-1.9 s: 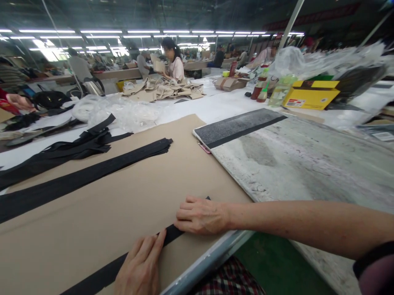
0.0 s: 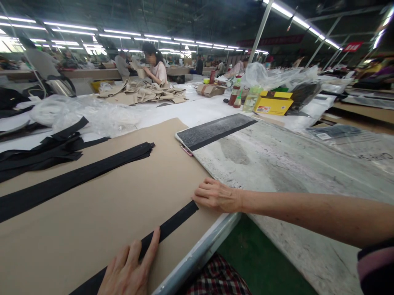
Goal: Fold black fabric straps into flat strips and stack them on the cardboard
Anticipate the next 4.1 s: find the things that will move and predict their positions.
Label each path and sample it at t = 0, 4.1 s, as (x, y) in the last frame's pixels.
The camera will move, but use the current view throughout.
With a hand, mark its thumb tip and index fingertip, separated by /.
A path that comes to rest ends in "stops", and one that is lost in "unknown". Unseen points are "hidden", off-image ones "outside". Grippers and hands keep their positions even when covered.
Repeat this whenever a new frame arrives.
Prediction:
black fabric strap: (226, 134) (228, 124)
left hand: (133, 262)/(157, 229) (161, 171)/(168, 168)
right hand: (201, 202)/(194, 200) (198, 146)/(196, 147)

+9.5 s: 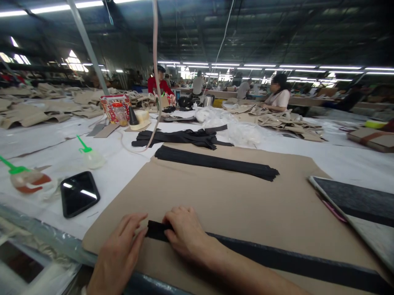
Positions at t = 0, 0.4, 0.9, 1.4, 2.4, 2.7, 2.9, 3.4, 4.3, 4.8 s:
black fabric strap: (252, 253) (251, 251) (249, 250) (247, 249) (241, 245) (242, 246) (247, 249) (251, 249) (255, 250) (258, 249)
left hand: (149, 231)/(151, 218) (150, 250)/(158, 231) (147, 250)/(154, 231) (146, 250)/(154, 231) (144, 250)/(153, 230) (143, 247)/(154, 229) (145, 247)/(156, 229) (145, 239)/(161, 223) (142, 239)/(171, 227) (161, 237)/(176, 222)
right hand: (168, 231)/(164, 227) (164, 226)/(160, 223) (164, 226)/(157, 224) (165, 225)/(156, 227) (163, 233)/(153, 226) (165, 229)/(156, 223) (174, 227)/(170, 230) (176, 234)/(175, 235) (195, 240)/(194, 240) (202, 242)/(202, 243)

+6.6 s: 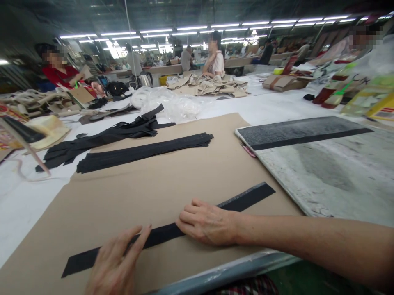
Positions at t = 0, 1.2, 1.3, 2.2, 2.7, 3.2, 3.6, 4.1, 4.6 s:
black fabric strap: (175, 230) (198, 224) (199, 224) (210, 219) (205, 223) (211, 221) (214, 215) (225, 211) (226, 210)
right hand: (187, 230)/(188, 229) (220, 219)/(218, 218) (220, 219)/(219, 219) (243, 214)/(240, 213) (250, 213)/(245, 212) (266, 209)/(259, 207) (273, 206)/(268, 205) (272, 203)/(267, 202) (275, 205)/(266, 201)

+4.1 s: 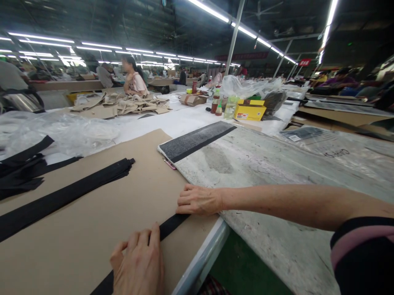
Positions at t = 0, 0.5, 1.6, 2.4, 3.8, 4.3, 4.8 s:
black fabric strap: (139, 254) (143, 249) (146, 247) (149, 245) outside outside outside
left hand: (152, 242)/(160, 224) (164, 236)/(174, 218) (171, 228)/(185, 208) (175, 228)/(188, 207) unknown
right hand: (184, 213)/(183, 213) (187, 213)/(182, 213) (197, 203)/(198, 205) (204, 198)/(192, 191) (160, 255)/(145, 249) outside/(116, 284) (143, 276)/(132, 248)

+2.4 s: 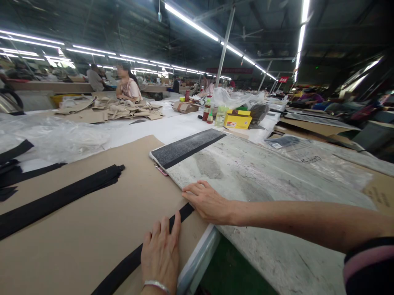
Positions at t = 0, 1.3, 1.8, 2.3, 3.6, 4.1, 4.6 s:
black fabric strap: (137, 256) outside outside outside outside outside outside
right hand: (195, 204)/(182, 197) (148, 266)/(133, 260) outside (129, 290)/(119, 260) (118, 292)/outside (122, 291)/outside (128, 293)/outside

